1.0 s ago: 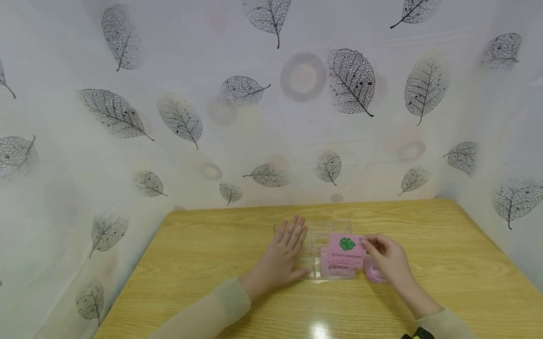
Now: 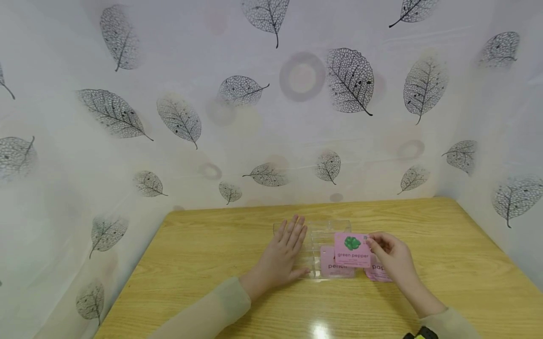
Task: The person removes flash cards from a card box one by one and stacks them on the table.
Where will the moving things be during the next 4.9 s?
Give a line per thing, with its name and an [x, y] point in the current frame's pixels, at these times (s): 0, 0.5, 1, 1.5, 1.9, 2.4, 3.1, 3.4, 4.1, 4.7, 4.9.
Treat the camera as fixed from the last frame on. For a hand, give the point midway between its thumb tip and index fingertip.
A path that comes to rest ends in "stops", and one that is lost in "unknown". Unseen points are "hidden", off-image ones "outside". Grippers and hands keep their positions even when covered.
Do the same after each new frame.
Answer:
pink green pepper flash card: [352, 250] [355, 250] [358, 251] [362, 251] [366, 252] [370, 252] [375, 253] [378, 253] [380, 256] stops
right hand: [367, 241] [370, 241] [373, 240] [377, 240] [382, 240] [386, 240] [391, 241] [394, 241] [397, 243] [399, 247] [399, 248]

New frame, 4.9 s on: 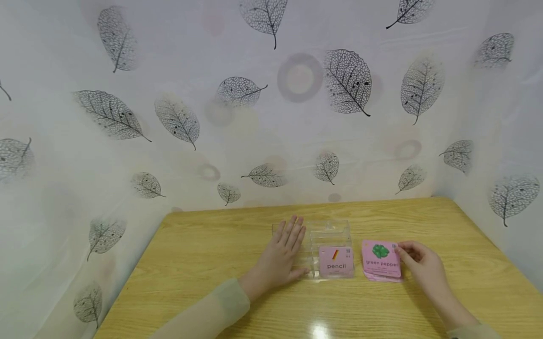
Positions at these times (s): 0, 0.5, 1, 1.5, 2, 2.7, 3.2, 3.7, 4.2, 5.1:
pink green pepper flash card: [381, 258] [382, 260] [380, 260] [373, 268] stops
right hand: [398, 247] [397, 249] [397, 249] [397, 249] [395, 248] [391, 246] [387, 246] [381, 247] [374, 247] [364, 250]

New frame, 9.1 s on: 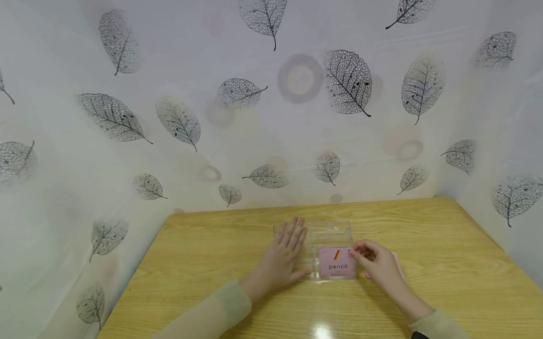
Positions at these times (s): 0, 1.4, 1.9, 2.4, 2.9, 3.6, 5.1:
pink pencil flash card: [338, 262] [339, 258] [339, 257] [341, 255] [342, 254] [348, 253] [361, 254]
right hand: [351, 252] [354, 249] [354, 248] [355, 246] [359, 245] [363, 243] [375, 241]

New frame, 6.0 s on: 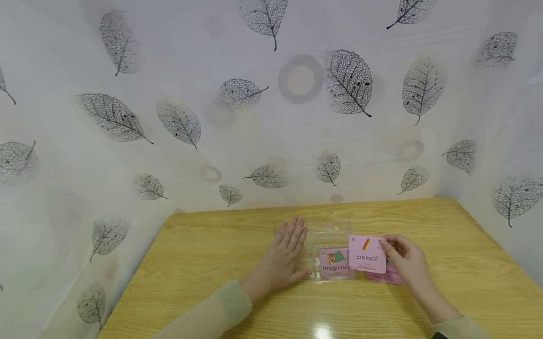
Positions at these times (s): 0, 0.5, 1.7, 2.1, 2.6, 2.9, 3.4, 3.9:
pink pencil flash card: [367, 254] [370, 255] [379, 258] [381, 259] stops
right hand: [382, 241] [385, 242] [394, 244] [396, 245] stops

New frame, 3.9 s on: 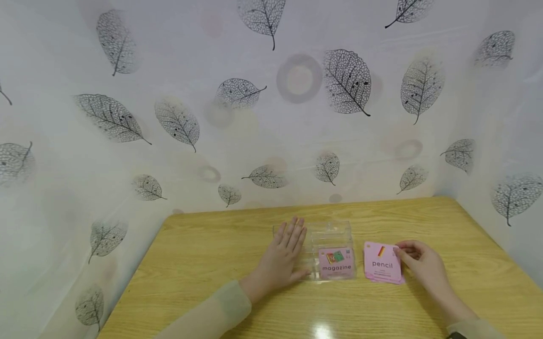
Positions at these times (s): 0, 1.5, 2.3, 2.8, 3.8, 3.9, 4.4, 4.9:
right hand: [397, 247] [398, 245] [395, 244] [393, 243] [380, 245] [379, 245] [372, 246] [366, 248]

